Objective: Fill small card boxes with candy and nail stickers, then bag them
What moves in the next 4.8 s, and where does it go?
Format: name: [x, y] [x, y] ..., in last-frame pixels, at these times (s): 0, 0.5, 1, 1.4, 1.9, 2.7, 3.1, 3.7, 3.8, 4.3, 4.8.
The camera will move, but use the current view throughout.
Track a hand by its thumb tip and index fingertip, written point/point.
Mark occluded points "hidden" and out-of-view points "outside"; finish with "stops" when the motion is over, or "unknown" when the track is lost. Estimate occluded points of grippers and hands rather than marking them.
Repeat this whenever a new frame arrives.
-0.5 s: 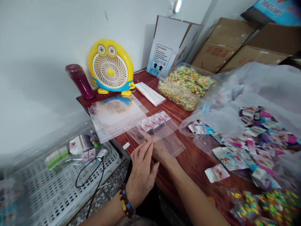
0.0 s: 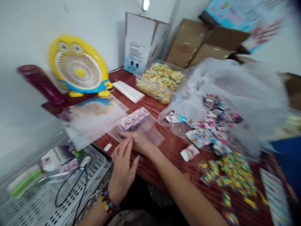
nail sticker strip: hidden [279, 200] [279, 200] [283, 201] outside [226, 209] [221, 204] [216, 215] [219, 212] [219, 206] [214, 205]
small clear candy packet: [227, 199] [227, 199] [227, 199] [227, 199] [227, 199] [227, 199] [227, 199] [227, 199] [228, 198] [217, 198] [207, 202]
right hand: [127, 139]/[123, 138] [279, 208]/[265, 194] [286, 225]/[279, 207] outside/[285, 217] outside [243, 204]/[235, 196] [232, 205]/[228, 209] [225, 207]/[222, 213] [237, 203]/[234, 206] [234, 205]/[233, 210] [218, 198]/[215, 202]

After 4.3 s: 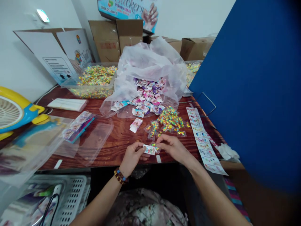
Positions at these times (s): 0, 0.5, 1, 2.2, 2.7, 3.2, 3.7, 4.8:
blue card box: [138, 113] [138, 113] [138, 113] [133, 153] [133, 150] [137, 150] [139, 151] [137, 146]
nail sticker strip: [150, 149] [147, 151] [158, 137] [153, 149] [144, 150] [144, 149] [144, 150] hidden
small clear candy packet: [154, 146] [148, 152] [156, 136] [152, 148] [143, 150] [144, 149] [144, 151] hidden
left hand: [148, 147]/[146, 148] [146, 145]/[145, 148] [143, 124]/[144, 122] [127, 152]/[137, 144] [132, 156]/[132, 147] [135, 155]/[138, 146] [137, 156]/[141, 146] [137, 152]/[136, 143]
right hand: [157, 143]/[158, 146] [150, 145]/[149, 149] [160, 136]/[160, 140] [154, 147]/[155, 150] [145, 147]/[144, 150] [146, 146]/[146, 149] [145, 149]/[143, 151] [194, 136]/[189, 134]

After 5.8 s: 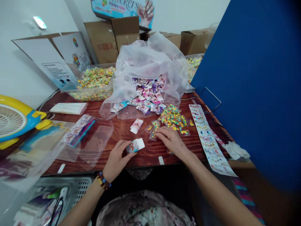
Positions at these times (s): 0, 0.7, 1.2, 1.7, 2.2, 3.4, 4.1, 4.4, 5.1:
blue card box: [135, 146] [140, 153] [139, 164] [137, 167] [137, 170] [128, 144] [123, 145] stops
nail sticker strip: [199, 121] [199, 121] [199, 121] [199, 121] [199, 121] [199, 121] [208, 136] [179, 145] [147, 158]
left hand: [135, 152]/[134, 144] [140, 155]/[140, 144] [142, 162]/[141, 157] [140, 165]/[135, 158] [140, 168]/[136, 159] [126, 139]/[129, 134] [132, 143]/[132, 137] [166, 145]/[165, 136] [149, 146]/[151, 148]
right hand: [156, 133]/[154, 136] [145, 149]/[142, 145] [147, 156]/[143, 155] [143, 157]/[141, 159] [143, 159]/[137, 161] [202, 132]/[197, 127] [221, 121]/[218, 124] [189, 117]/[192, 123] [154, 145]/[151, 142]

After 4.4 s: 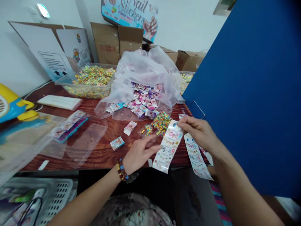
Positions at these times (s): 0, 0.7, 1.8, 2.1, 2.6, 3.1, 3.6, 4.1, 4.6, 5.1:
pink card box: [130, 127] [130, 127] [130, 127] [130, 127] [130, 127] [130, 127] [131, 131] [134, 141] [136, 149] [136, 149]
nail sticker strip: [168, 147] [139, 157] [140, 156] [141, 153] [141, 149] [150, 144] [153, 149] [139, 152] [143, 146] [140, 147]
small clear candy packet: hidden hidden [160, 154] [157, 155] [142, 151] [150, 144] [152, 149] [140, 152] [142, 147] [140, 148]
left hand: [158, 146]/[157, 138] [142, 146]/[143, 148] [140, 153]/[139, 152] [142, 150]/[140, 150] [143, 149]/[140, 148] [134, 137]/[138, 134] [126, 128]/[133, 126] [131, 146]/[131, 139] [134, 155]/[132, 146] [135, 154]/[133, 147]
right hand: [179, 123]/[181, 129] [146, 146]/[144, 143] [158, 151]/[159, 152] [159, 151]/[162, 155] [146, 148]/[147, 153] [151, 145]/[151, 147] [155, 149]/[155, 152] [144, 156]/[143, 159] [145, 144]/[146, 147] [142, 147]/[140, 151]

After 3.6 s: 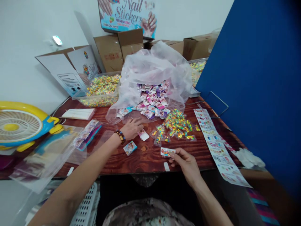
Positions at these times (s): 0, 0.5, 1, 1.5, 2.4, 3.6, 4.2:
pink card box: [143, 134] [146, 145] [149, 153] [149, 153] [150, 154] [151, 172] [152, 177]
nail sticker strip: [168, 153] [152, 158] [155, 151] [153, 152] hidden hidden hidden
small clear candy packet: [166, 153] [152, 157] [155, 151] [154, 152] hidden hidden hidden
left hand: [138, 132]/[144, 129] [143, 151]/[143, 144] [147, 160]/[145, 151] [149, 159]/[146, 151] [151, 157]/[151, 151] [152, 173]/[150, 165] [153, 176]/[148, 166]
right hand: [170, 153]/[171, 155] [157, 162]/[156, 166] [157, 148]/[159, 151] [155, 151]/[153, 156] [154, 153]/[151, 154] [155, 163]/[151, 160] [153, 167]/[152, 169]

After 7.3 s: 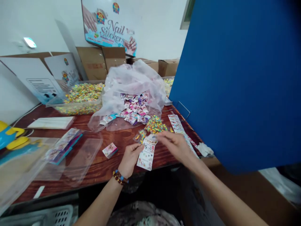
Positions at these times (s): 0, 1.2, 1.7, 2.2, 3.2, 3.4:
nail sticker strip: [148, 152] [140, 158] [132, 155] [135, 158] [148, 152] [149, 151]
small clear candy packet: [141, 144] [141, 144] [141, 143] [135, 157] [146, 152] [147, 151]
left hand: [148, 145]/[148, 149] [138, 154]/[139, 150] [132, 152]/[130, 152] [136, 153]/[136, 154] [140, 126]/[142, 121] [141, 119]/[143, 115]
right hand: [158, 138]/[154, 140] [141, 155]/[143, 157] [143, 147]/[142, 147] [142, 159]/[137, 161] [150, 150]/[150, 154] [150, 150]/[150, 154]

